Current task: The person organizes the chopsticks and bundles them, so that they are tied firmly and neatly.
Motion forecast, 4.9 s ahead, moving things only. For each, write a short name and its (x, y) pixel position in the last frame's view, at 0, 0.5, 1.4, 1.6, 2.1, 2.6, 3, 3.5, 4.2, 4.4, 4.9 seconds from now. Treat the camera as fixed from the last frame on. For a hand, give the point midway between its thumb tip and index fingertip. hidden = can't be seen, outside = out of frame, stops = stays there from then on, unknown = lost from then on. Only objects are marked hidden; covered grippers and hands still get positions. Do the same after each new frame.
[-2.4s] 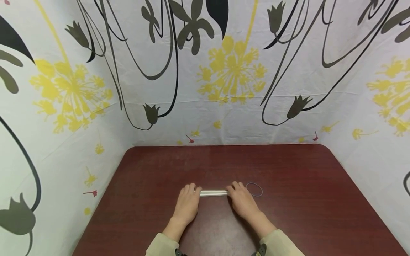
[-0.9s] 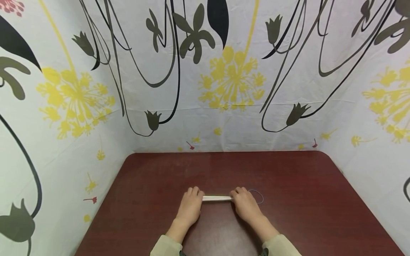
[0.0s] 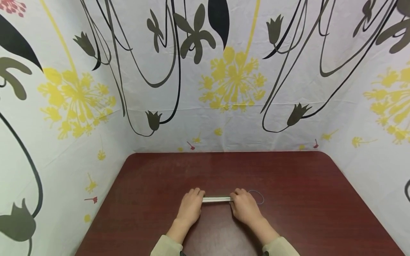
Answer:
bundle of white chopsticks: (217, 199) (216, 200) (215, 200) (215, 200) (215, 195) (212, 192) (209, 190) (210, 188) (207, 189) (210, 190) (211, 189)
left hand: (204, 202) (205, 202) (204, 201) (203, 200) (203, 194) (202, 187) (201, 184) (202, 180) (195, 184) (198, 184) (202, 180)
right hand: (235, 201) (234, 199) (233, 200) (233, 199) (232, 193) (231, 191) (229, 188) (229, 186) (237, 179) (242, 176) (246, 174)

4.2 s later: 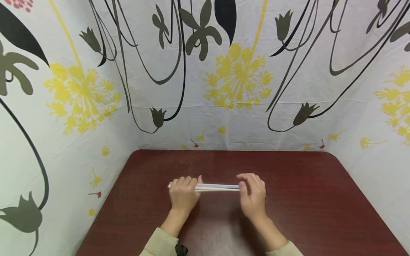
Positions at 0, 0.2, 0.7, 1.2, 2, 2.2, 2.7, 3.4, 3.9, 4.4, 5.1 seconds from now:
blue rubber band: (266, 198) (266, 198) hidden hidden hidden hidden (257, 195) (256, 195) (253, 189) (253, 186) (240, 193)
right hand: (241, 179) (246, 176) (250, 174) (247, 173) (255, 179) (255, 196) (260, 203) (261, 201) (262, 190) (260, 187) (248, 202)

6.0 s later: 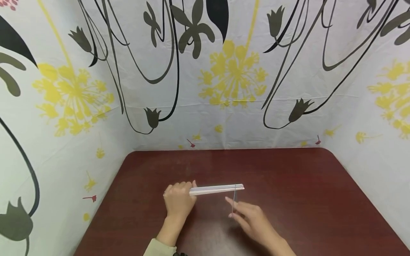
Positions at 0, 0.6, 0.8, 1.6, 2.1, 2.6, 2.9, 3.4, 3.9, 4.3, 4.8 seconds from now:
bundle of white chopsticks: (204, 190) (208, 190) (208, 192) (208, 194) (209, 197) (210, 198) (208, 196) (205, 192) (206, 193) (208, 193) (209, 194)
blue rubber band: (234, 201) (244, 202) (243, 198) (245, 201) (247, 200) (243, 201) (241, 199) (238, 198) (236, 203) (243, 205) (242, 200)
right hand: (230, 208) (248, 200) (241, 199) (252, 203) (246, 197) (242, 202) (247, 200) (244, 201) (232, 213) (248, 204) (242, 203)

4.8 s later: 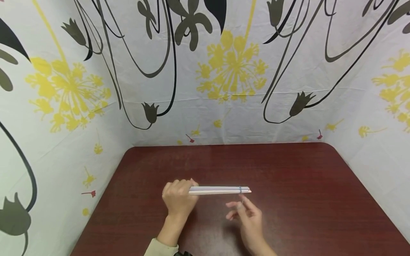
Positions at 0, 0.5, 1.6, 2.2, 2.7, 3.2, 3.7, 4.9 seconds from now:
blue rubber band: (240, 196) (242, 199) (246, 203) (241, 199) (243, 196) (240, 198) (241, 199) (233, 196)
right hand: (240, 199) (245, 201) (247, 203) (252, 198) (250, 196) (239, 198) (242, 200) (247, 199)

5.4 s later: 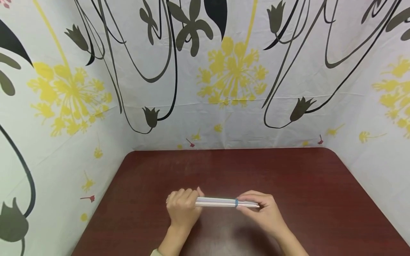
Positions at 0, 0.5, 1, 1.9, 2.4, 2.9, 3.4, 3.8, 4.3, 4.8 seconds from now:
blue rubber band: (236, 203) (236, 203) (235, 204) (229, 203) (231, 203) (228, 204) (225, 204) (224, 204) stops
right hand: (242, 205) (239, 206) (239, 206) (236, 205) (234, 203) (228, 204) (228, 206) (226, 205) (220, 207) (224, 207)

